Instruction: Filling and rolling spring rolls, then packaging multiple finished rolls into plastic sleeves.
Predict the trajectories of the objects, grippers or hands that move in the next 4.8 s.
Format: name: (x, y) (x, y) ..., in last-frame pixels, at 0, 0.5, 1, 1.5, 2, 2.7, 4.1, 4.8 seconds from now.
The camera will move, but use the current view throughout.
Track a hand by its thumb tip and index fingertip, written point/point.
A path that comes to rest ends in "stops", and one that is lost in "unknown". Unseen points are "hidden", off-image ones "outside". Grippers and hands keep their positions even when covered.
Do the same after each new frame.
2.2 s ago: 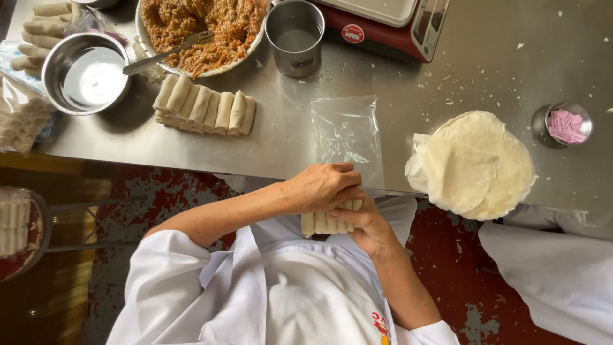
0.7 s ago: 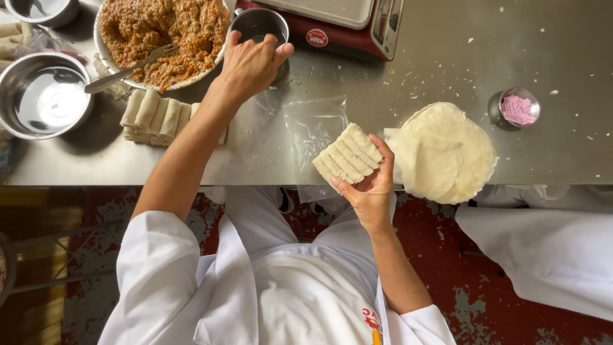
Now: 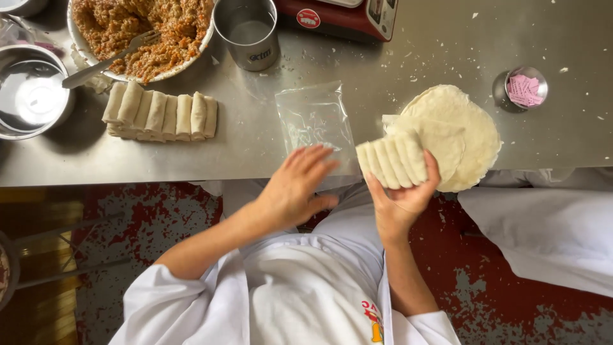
clear plastic sleeve: (314, 127) (319, 128) (323, 137) (327, 136) (325, 134) (325, 131) (328, 139) (336, 125)
bunch of six spring rolls: (392, 161) (351, 212) (337, 210) (352, 199) (355, 191) (358, 186) (348, 172) (346, 166)
left hand: (338, 202)/(339, 163) (308, 174)/(317, 164) (319, 177)/(323, 177) (321, 186)/(328, 186) (318, 186)/(322, 187) (325, 192)/(340, 183) (346, 194)/(349, 192) (321, 176)/(302, 146)
right hand: (362, 170)/(426, 151) (335, 234)/(371, 189) (327, 232)/(355, 184) (340, 217)/(374, 179) (335, 208)/(383, 176) (333, 206)/(380, 175) (335, 197)/(375, 159) (327, 183)/(388, 154)

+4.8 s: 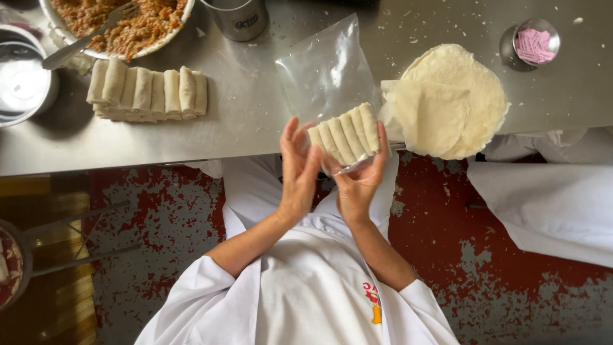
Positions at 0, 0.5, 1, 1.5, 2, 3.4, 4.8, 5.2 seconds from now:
clear plastic sleeve: (330, 91) (309, 101) (311, 102) (313, 105) (312, 100) (312, 199) (296, 123) (305, 124)
bunch of six spring rolls: (344, 136) (314, 123) (319, 123) (316, 120) (312, 120) (308, 195) (293, 95) (297, 97)
left hand: (318, 147)/(297, 117) (311, 161)/(271, 123) (330, 152)/(315, 122) (319, 150)/(294, 110) (281, 149)/(279, 116) (300, 217)/(307, 193) (303, 192)/(297, 141) (307, 111)/(306, 85)
right hand: (325, 155)/(388, 120) (315, 166)/(351, 127) (351, 142)/(356, 141) (332, 161)/(347, 155) (291, 146)/(312, 112) (344, 212)/(332, 200) (306, 186)/(323, 122) (336, 153)/(334, 155)

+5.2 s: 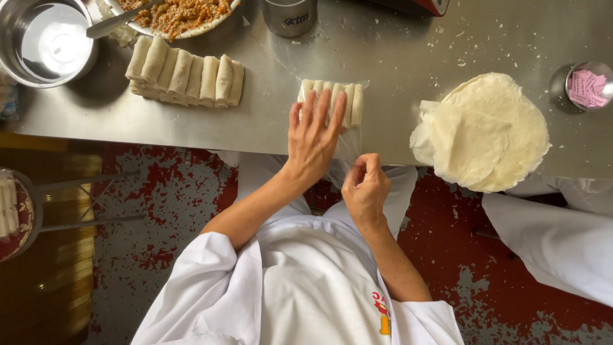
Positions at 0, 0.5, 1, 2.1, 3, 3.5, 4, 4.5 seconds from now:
clear plastic sleeve: (335, 132) (330, 129) (325, 126) (321, 131) stops
spring roll: hidden hidden hidden (235, 86) (331, 123) (333, 122) (329, 129) (331, 131)
spring roll: hidden hidden hidden hidden (254, 76) (290, 106) (268, 98) (267, 96)
left hand: (338, 119)/(344, 94) (306, 138)/(305, 106) (291, 148)/(294, 112) (236, 69)/(232, 64) (264, 88)/(259, 73) (288, 99)/(276, 82) (318, 129)/(324, 122) (285, 107)/(283, 113)
right hand: (359, 165)/(357, 167) (337, 156)/(354, 145) (327, 126)/(347, 102) (332, 174)/(326, 169) (329, 117)/(326, 96) (339, 114)/(333, 93) (336, 121)/(329, 99) (343, 120)/(328, 100)

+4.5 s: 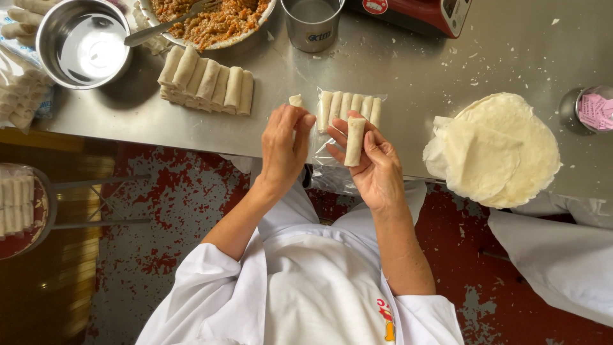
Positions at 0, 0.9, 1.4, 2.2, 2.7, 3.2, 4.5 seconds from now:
spring roll: (354, 142) (354, 134) (361, 137) (373, 141) (378, 145) (388, 157) (373, 149)
spring roll: (296, 105) (335, 131) (350, 129) (359, 136) (365, 139) (374, 152) (361, 144)
spring roll: hidden hidden (230, 89) (299, 117) (351, 134) (362, 149) (350, 141)
spring roll: (246, 93) (246, 93) (246, 93) (246, 93) (246, 93) (246, 93) (338, 131)
left hand: (312, 117)/(309, 123) (336, 145)/(332, 127) (350, 156)/(341, 127) (307, 122)/(306, 80) (347, 141)/(348, 120) (313, 139)/(330, 122) (336, 142)/(333, 125)
right hand: (367, 132)/(352, 113) (351, 141)/(365, 116) (349, 152)/(363, 114) (354, 134)/(343, 112) (361, 136)/(355, 124) (341, 161)/(340, 140) (341, 145)/(348, 131)

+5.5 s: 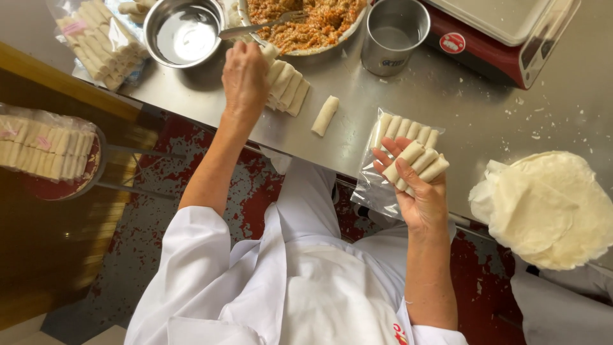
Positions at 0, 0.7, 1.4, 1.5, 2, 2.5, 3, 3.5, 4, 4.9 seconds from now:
spring roll: (430, 173) (431, 176) (428, 178) (425, 176) (422, 179) (441, 183) (440, 187) (431, 180) stops
spring roll: (419, 168) (419, 170) (418, 173) (414, 172) (412, 169) (430, 177) (430, 181) (421, 175) stops
spring roll: (404, 162) (406, 164) (406, 171) (402, 171) (401, 162) (419, 171) (419, 177) (411, 171) stops
spring roll: (266, 56) (412, 154) (394, 169) (389, 168) (402, 152) (426, 167) (412, 177) (399, 170) stops
spring roll: (265, 63) (265, 63) (242, 50) (241, 48) (379, 134) (416, 161) (398, 172) (385, 169) stops
spring roll: hidden hidden hidden hidden (253, 71) (253, 71) (253, 71) (252, 66) (252, 62) (319, 109)
left hand: (265, 64)/(257, 59) (390, 158)/(392, 145) (266, 64)/(248, 51) (255, 60)/(250, 57) (369, 141)/(364, 125) (392, 167)/(401, 151) (305, 96)/(316, 84) (246, 52)/(253, 47) (257, 61)/(248, 62) (315, 115)/(341, 83)
right hand: (399, 159)/(398, 142) (396, 163)/(409, 153) (390, 168)/(390, 152) (385, 168)/(386, 151) (372, 160)/(386, 140) (398, 169)/(413, 165) (394, 180)/(399, 162) (386, 178)/(388, 160) (387, 178)/(388, 162) (384, 178)/(390, 148)

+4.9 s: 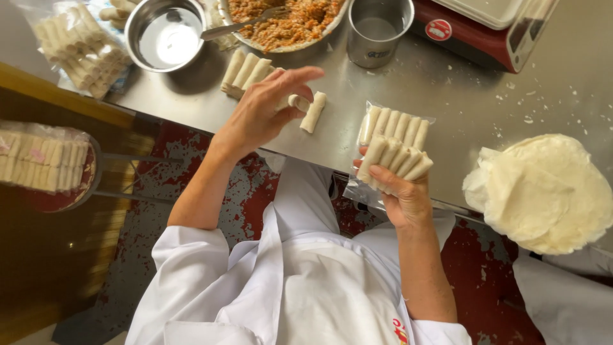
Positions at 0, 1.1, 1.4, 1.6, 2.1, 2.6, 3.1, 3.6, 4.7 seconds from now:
spring roll: (418, 170) (438, 183) (444, 185) (446, 185) (432, 211) (394, 255) (400, 242) (383, 228) (422, 211)
spring roll: (407, 165) (429, 175) (434, 178) (436, 178) (420, 208) (385, 258) (393, 247) (376, 234) (411, 211)
spring roll: (397, 162) (419, 168) (424, 171) (426, 173) (410, 208) (376, 262) (385, 253) (369, 239) (402, 212)
spring roll: (385, 160) (410, 162) (414, 166) (416, 167) (399, 207) (367, 264) (377, 258) (362, 244) (392, 213)
spring roll: (372, 159) (399, 157) (400, 162) (404, 164) (387, 206) (358, 267) (369, 264) (355, 249) (382, 214)
spring roll: (298, 102) (391, 156) (395, 154) (400, 155) (379, 208) (348, 270) (362, 276) (347, 261) (374, 219)
left hand: (298, 108)/(319, 74) (385, 158)/(387, 146) (386, 164)/(388, 147) (386, 167)/(393, 150) (394, 185)/(398, 152) (394, 246)/(391, 233) (388, 232)/(391, 214) (351, 194)/(353, 194) (366, 222)/(380, 217)
right hand: (371, 168)/(376, 138) (387, 169)/(407, 167) (389, 169)/(410, 175) (390, 171)/(413, 176) (379, 213)/(395, 201) (357, 267)/(363, 244) (356, 262)/(405, 233) (352, 258)/(389, 226) (384, 221)/(423, 211)

